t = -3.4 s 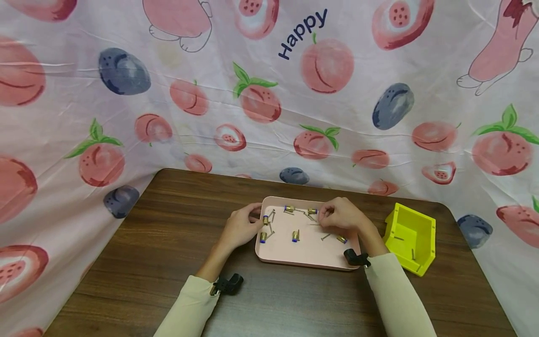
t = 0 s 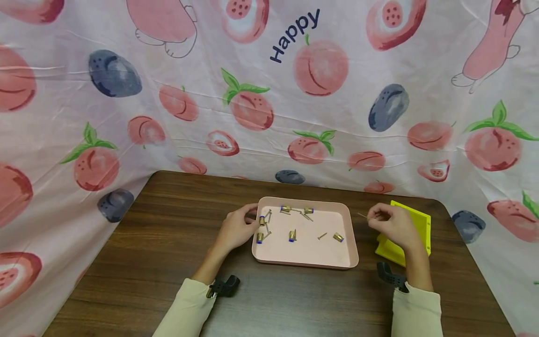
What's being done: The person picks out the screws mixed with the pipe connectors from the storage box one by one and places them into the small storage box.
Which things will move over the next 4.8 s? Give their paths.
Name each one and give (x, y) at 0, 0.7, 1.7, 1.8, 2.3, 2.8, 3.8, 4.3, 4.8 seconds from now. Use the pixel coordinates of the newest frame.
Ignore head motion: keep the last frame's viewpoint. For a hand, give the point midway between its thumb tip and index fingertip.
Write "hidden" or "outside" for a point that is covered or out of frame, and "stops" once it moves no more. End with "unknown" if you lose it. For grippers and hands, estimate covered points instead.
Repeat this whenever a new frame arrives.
thin brass screw: (362, 215) (380, 216) (403, 223) (403, 223) (405, 225) (398, 233) stops
right hand: (357, 219) (376, 218) (400, 222) (400, 222) (402, 223) (402, 223) (389, 213) (370, 210) (349, 212)

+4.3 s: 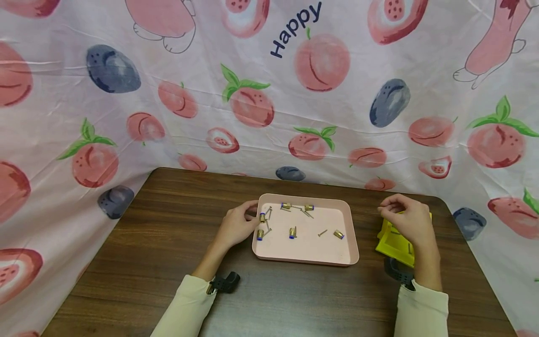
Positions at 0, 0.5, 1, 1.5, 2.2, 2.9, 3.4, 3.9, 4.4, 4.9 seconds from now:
right hand: (370, 207) (349, 209) (337, 213) (328, 212) (321, 214) (314, 223) (315, 228) (314, 230) (312, 229) (312, 225)

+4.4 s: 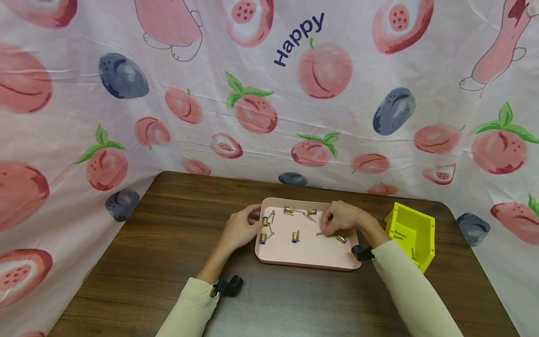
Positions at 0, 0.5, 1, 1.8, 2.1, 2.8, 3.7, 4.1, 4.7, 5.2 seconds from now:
thin brass screw: (321, 234) (319, 231) (318, 224) (327, 222) (331, 222) (342, 223) (359, 220) (371, 218) (391, 220) (407, 224)
right hand: (315, 233) (315, 229) (314, 224) (321, 220) (327, 221) (335, 223) (355, 221) (366, 220) (387, 221) (403, 222)

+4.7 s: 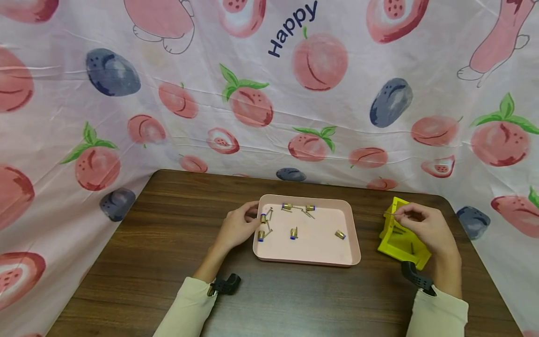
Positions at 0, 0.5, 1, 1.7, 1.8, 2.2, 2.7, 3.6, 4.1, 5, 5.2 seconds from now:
thin brass screw: (390, 215) (406, 219) (412, 222) (405, 240) stops
right hand: (386, 216) (402, 217) (407, 220) (406, 219) (404, 218) (394, 212) (367, 208) (332, 209) (321, 207) (307, 202) (303, 206)

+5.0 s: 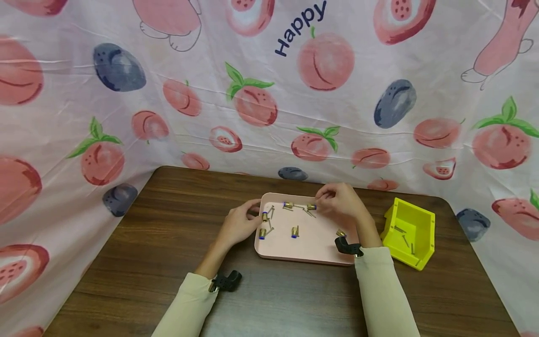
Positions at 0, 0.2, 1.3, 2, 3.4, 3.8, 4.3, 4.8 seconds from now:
thin brass screw: (312, 214) (312, 214) (306, 215) (303, 217) (315, 211) (318, 213) (321, 215) (325, 214)
right hand: (309, 201) (305, 205) (302, 217) (303, 218) (310, 212) (315, 213) (317, 217) (321, 217)

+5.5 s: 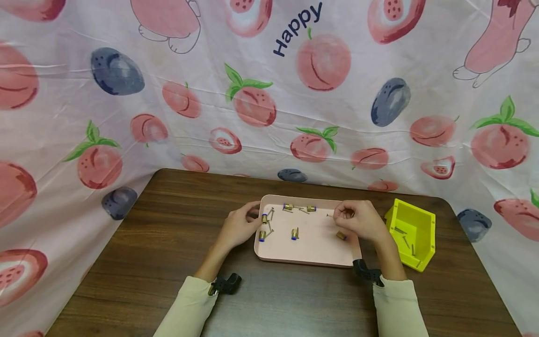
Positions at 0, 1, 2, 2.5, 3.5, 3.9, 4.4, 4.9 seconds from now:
thin brass screw: (330, 215) (335, 217) (342, 215) (346, 214) (356, 213) (360, 213) (366, 213) (377, 212)
right hand: (326, 217) (330, 219) (337, 218) (342, 217) (351, 215) (355, 215) (360, 215) (371, 214)

